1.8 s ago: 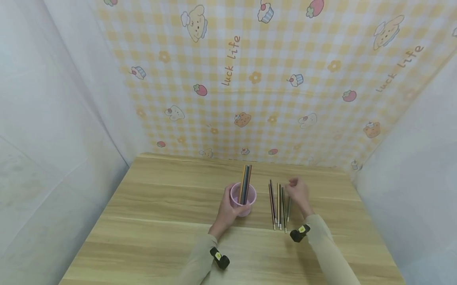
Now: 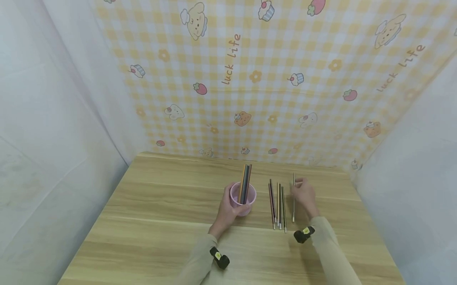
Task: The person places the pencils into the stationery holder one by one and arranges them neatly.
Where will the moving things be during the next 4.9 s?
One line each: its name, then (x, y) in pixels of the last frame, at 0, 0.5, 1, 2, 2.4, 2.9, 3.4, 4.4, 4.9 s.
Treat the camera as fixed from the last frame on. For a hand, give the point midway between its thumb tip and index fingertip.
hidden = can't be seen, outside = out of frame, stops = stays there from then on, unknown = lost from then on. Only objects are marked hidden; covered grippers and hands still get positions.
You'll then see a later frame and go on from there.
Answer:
green pencil: (293, 197) (290, 188) (286, 178) (272, 162) (262, 167) (254, 178) (250, 183) stops
right hand: (293, 185) (290, 175) (288, 167) (275, 155) (265, 161) (255, 169) (252, 174) (279, 185) (282, 192)

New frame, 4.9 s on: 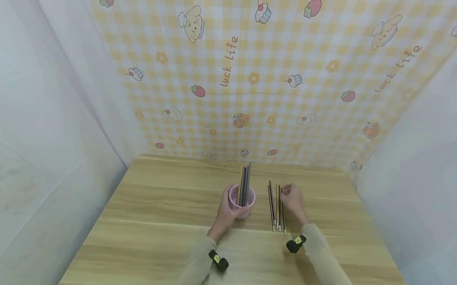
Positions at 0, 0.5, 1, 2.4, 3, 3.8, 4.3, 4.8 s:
black pencil: (283, 211) (285, 210) (288, 211) (269, 167) (256, 173) (251, 183) (249, 186) (249, 186)
right hand: (281, 193) (283, 199) (285, 196) (270, 156) (257, 162) (252, 172) (253, 176) (264, 180)

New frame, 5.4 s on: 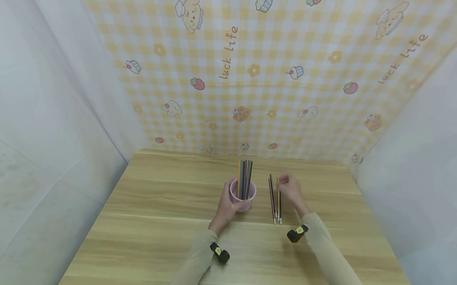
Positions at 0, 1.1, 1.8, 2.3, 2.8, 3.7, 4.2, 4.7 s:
dark striped pencil: (281, 202) (284, 202) (288, 202) (289, 191) (284, 178) (262, 164) (253, 176) (251, 181)
right hand: (277, 183) (282, 192) (285, 189) (288, 176) (287, 164) (266, 156) (255, 167) (253, 171)

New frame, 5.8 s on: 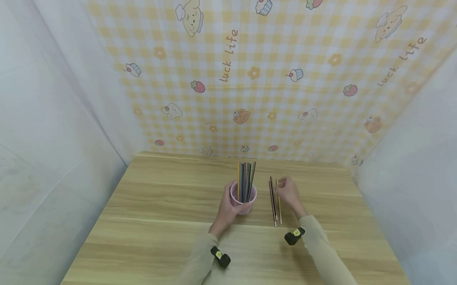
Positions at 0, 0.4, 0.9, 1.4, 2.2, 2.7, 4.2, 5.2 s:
yellow pencil: (279, 202) (279, 202) (281, 202) (286, 202) (285, 189) (278, 174) (251, 181) hidden
right hand: (276, 186) (280, 192) (278, 194) (281, 190) (282, 178) (278, 165) (252, 175) (274, 184)

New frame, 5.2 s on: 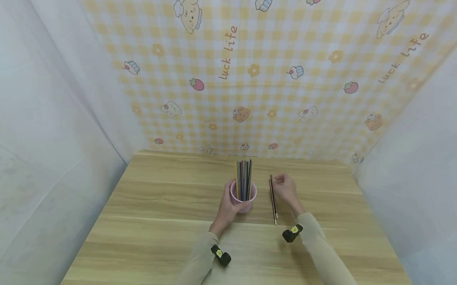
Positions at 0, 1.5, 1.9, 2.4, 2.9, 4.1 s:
dark striped pencil: (274, 196) (280, 200) (280, 193) (278, 183) (276, 172) (257, 173)
right hand: (274, 183) (275, 192) (277, 183) (277, 172) (276, 166) (258, 169)

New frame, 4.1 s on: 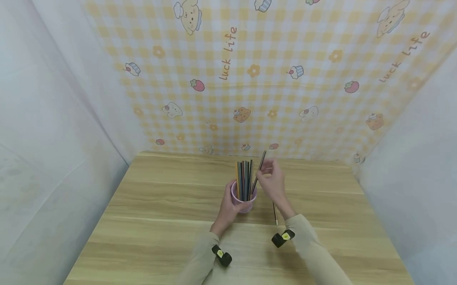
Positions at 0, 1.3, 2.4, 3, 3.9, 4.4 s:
red striped pencil: (274, 208) (274, 208) (276, 203) (276, 203) (275, 180) (274, 166)
right hand: (258, 169) (267, 182) (273, 196) (271, 191) (275, 169) (275, 161)

